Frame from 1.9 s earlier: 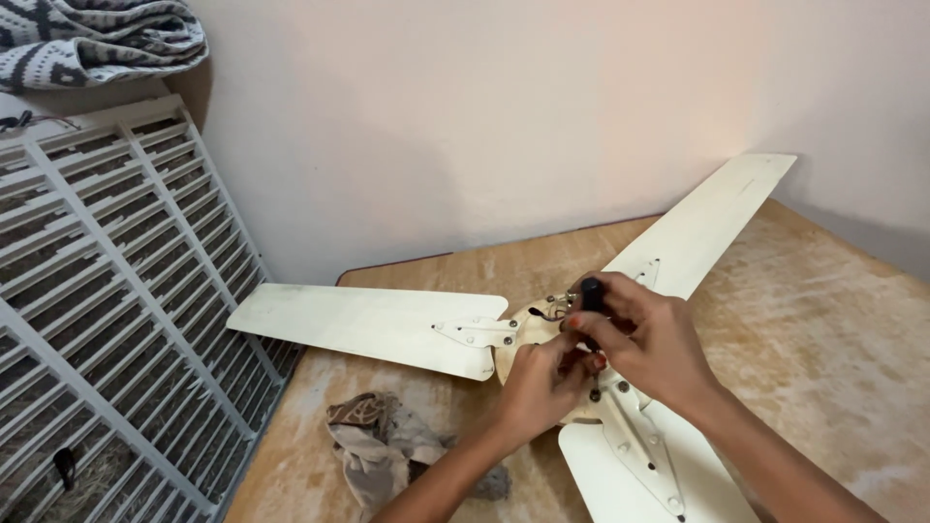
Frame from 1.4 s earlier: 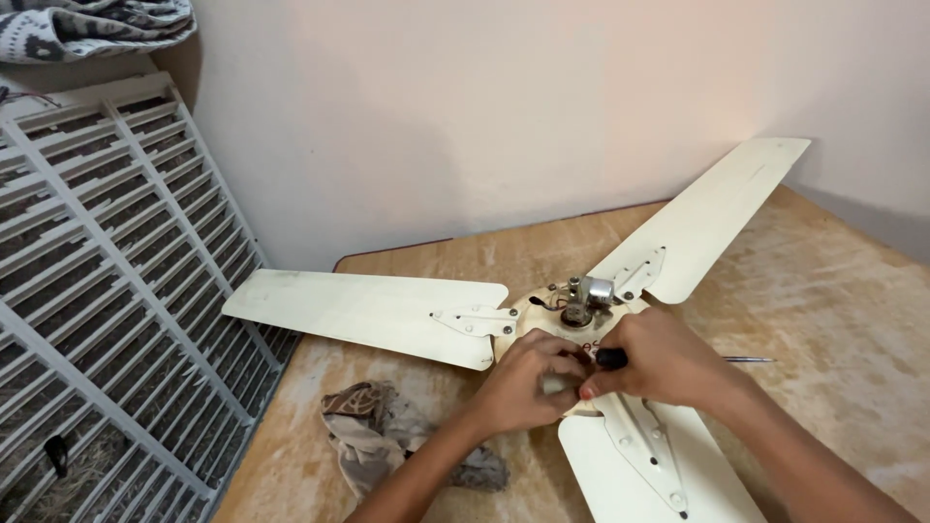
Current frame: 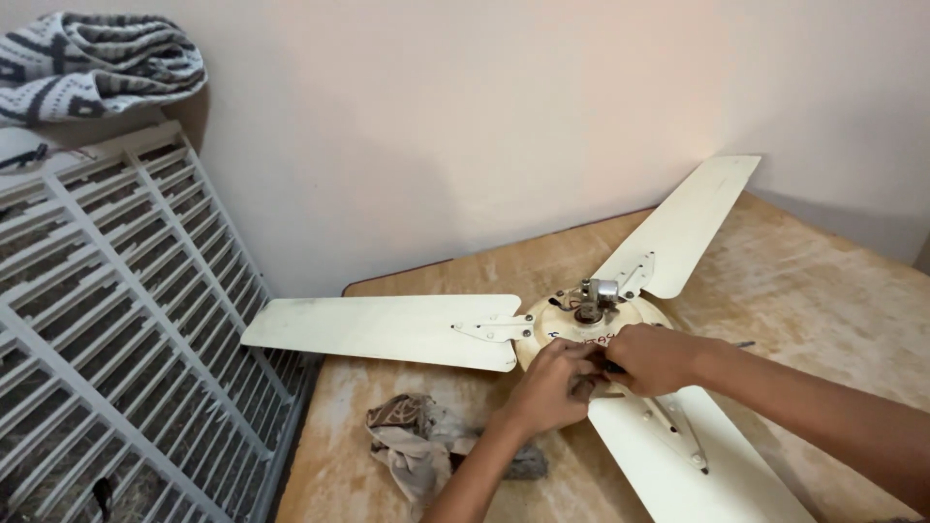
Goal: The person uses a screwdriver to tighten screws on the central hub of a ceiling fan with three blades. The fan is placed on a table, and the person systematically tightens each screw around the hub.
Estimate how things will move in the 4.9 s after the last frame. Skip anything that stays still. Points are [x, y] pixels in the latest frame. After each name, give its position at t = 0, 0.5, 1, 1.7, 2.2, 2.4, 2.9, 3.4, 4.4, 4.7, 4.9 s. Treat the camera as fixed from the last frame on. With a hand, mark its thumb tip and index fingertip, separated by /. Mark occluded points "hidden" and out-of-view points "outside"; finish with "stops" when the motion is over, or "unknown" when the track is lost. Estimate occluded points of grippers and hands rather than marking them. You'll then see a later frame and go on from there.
black-handled screwdriver: [668, 356] [651, 338] [671, 357] [666, 362] [662, 352] [667, 354] [643, 276] [622, 305] stops
left hand: [585, 390]/[603, 378] [584, 388]/[601, 378] [595, 385]/[602, 375] [595, 386]/[604, 376] [595, 382]/[600, 366] [600, 380]/[603, 358] [613, 375]/[605, 363] stops
right hand: [614, 380]/[627, 376] [620, 371]/[627, 370] [622, 379]/[613, 367] [623, 371]/[620, 368] [607, 375]/[617, 363] [604, 371]/[606, 357] [647, 288]/[606, 260] [623, 306]/[615, 271] [621, 311]/[613, 278] [618, 314]/[609, 280] [623, 315]/[615, 288]

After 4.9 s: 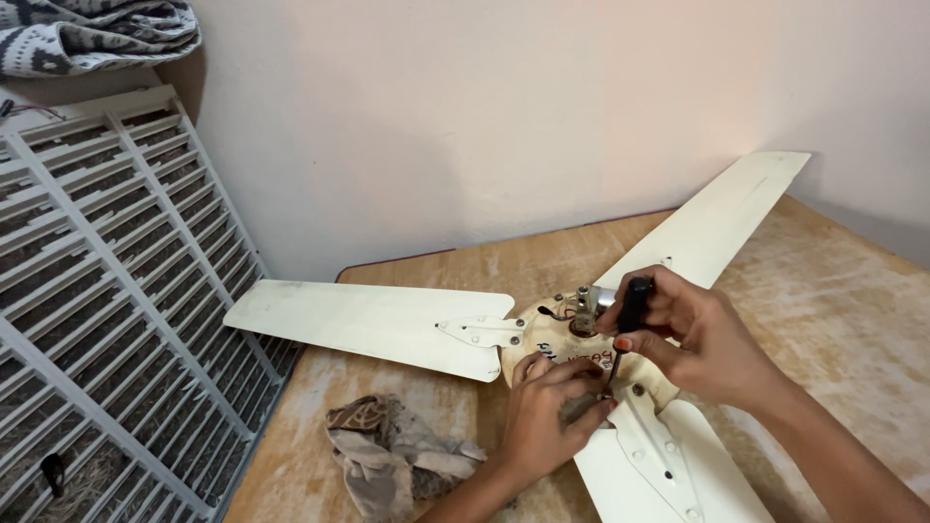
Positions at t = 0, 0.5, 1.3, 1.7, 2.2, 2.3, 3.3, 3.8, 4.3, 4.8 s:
black-handled screwdriver: [623, 336] [618, 335] [618, 333] [617, 335] [619, 328] [616, 328] [608, 328] [604, 327] [610, 329] [615, 330]
left hand: [609, 407]/[600, 395] [608, 406]/[600, 395] [606, 404]/[602, 393] [593, 392]/[601, 381] [610, 367]/[611, 352] [607, 360]/[608, 347] [608, 363]/[616, 360] [600, 364]/[610, 356] [595, 367]/[613, 362] [603, 379]/[613, 370]
right hand: [623, 340]/[616, 308] [622, 343]/[609, 312] [610, 341]/[598, 295] [617, 334]/[607, 315] [613, 333]/[623, 322] [610, 333]/[624, 327] [609, 330]/[600, 302] [603, 331]/[599, 299] [606, 333]/[584, 316] [609, 343]/[603, 317]

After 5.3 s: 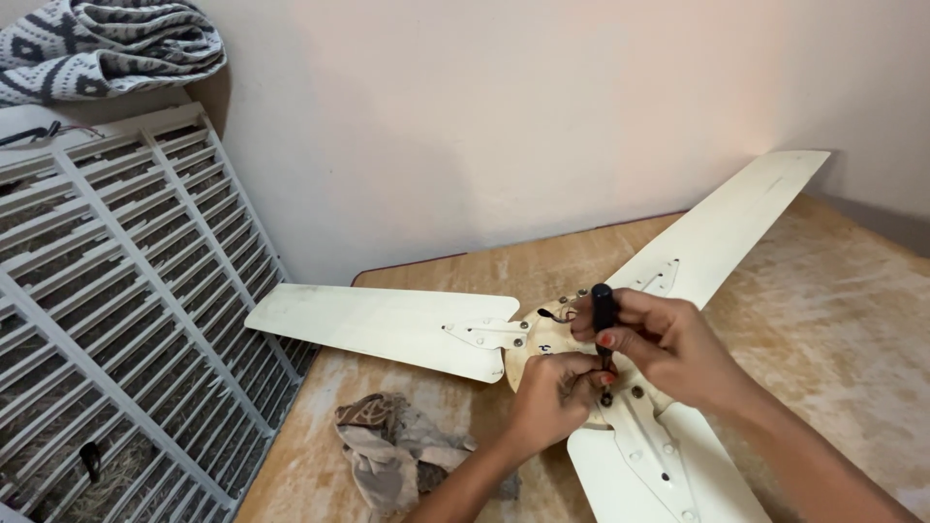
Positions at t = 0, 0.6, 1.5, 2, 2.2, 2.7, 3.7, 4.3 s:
right hand: [608, 333]/[580, 305] [609, 334]/[594, 315] [600, 336]/[599, 299] [608, 337]/[581, 299] [620, 336]/[583, 299] [621, 342]/[594, 313] [616, 338]/[608, 314] [596, 335]/[616, 308]

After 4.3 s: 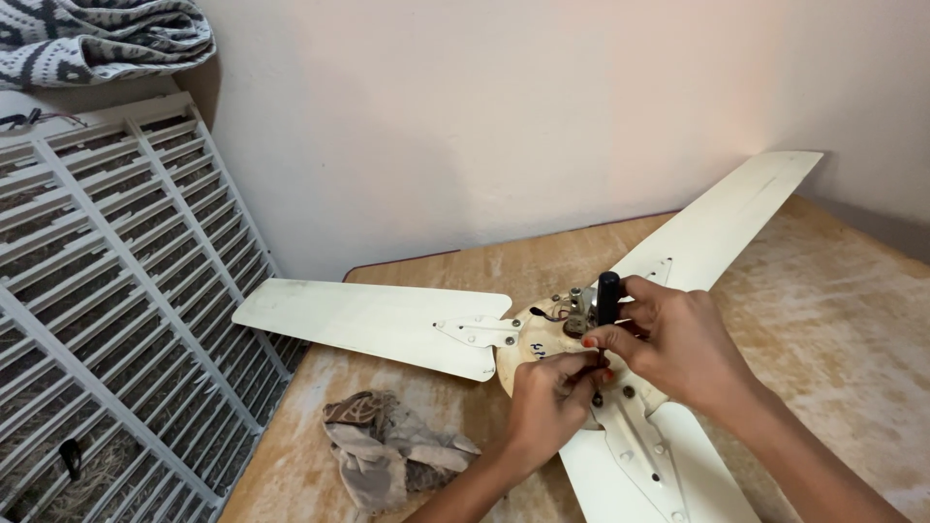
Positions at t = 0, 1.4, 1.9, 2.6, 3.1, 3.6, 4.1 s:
left hand: [593, 375]/[603, 361] [580, 389]/[599, 379] [593, 385]/[606, 378] [583, 381]/[599, 366] stops
right hand: [590, 335]/[610, 307] [589, 330]/[592, 306] [606, 329]/[589, 309] [596, 328]/[574, 293] [589, 343]/[583, 305] [600, 334]/[572, 289] [594, 330]/[586, 295]

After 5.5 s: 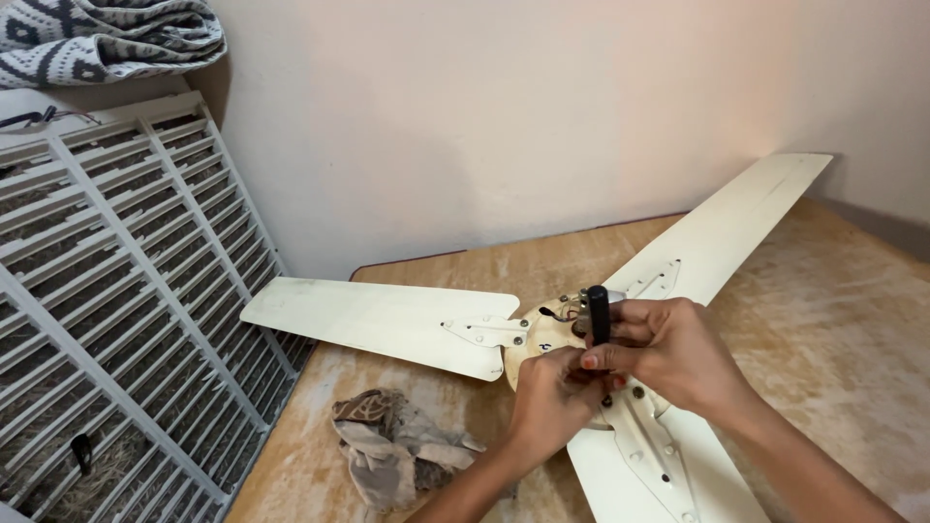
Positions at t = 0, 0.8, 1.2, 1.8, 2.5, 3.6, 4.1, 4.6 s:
right hand: [588, 353]/[586, 333] [608, 338]/[586, 307] [618, 342]/[596, 322] [589, 338]/[618, 333] [605, 326]/[591, 296] [593, 341]/[584, 311] [590, 330]/[582, 295] [606, 334]/[584, 305]

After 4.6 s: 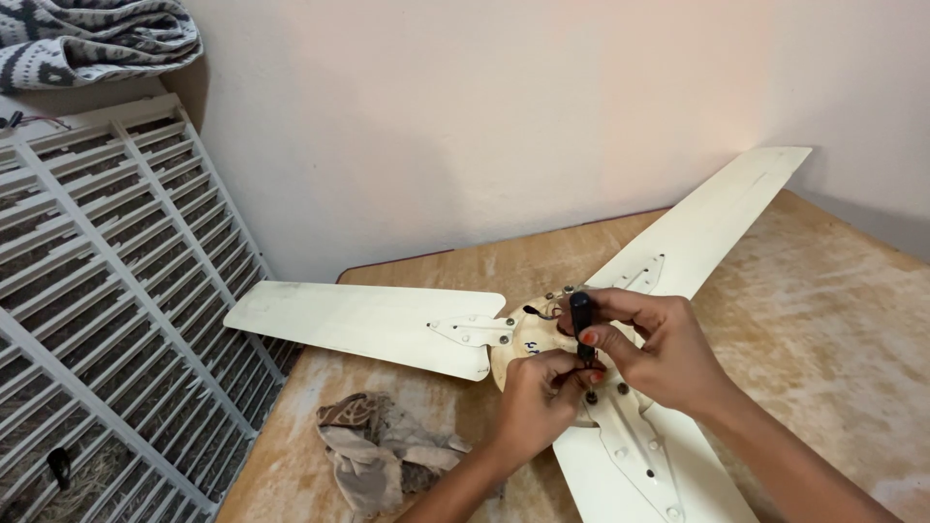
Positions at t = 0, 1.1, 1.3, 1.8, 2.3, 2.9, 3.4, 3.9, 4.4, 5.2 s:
right hand: [591, 332]/[570, 303] [584, 335]/[568, 316] [580, 346]/[574, 307] [576, 340]/[578, 315] [566, 327]/[589, 307] [588, 320]/[567, 273] [573, 330]/[562, 297] [575, 331]/[591, 300] [564, 332]/[605, 310] [587, 318]/[592, 287]

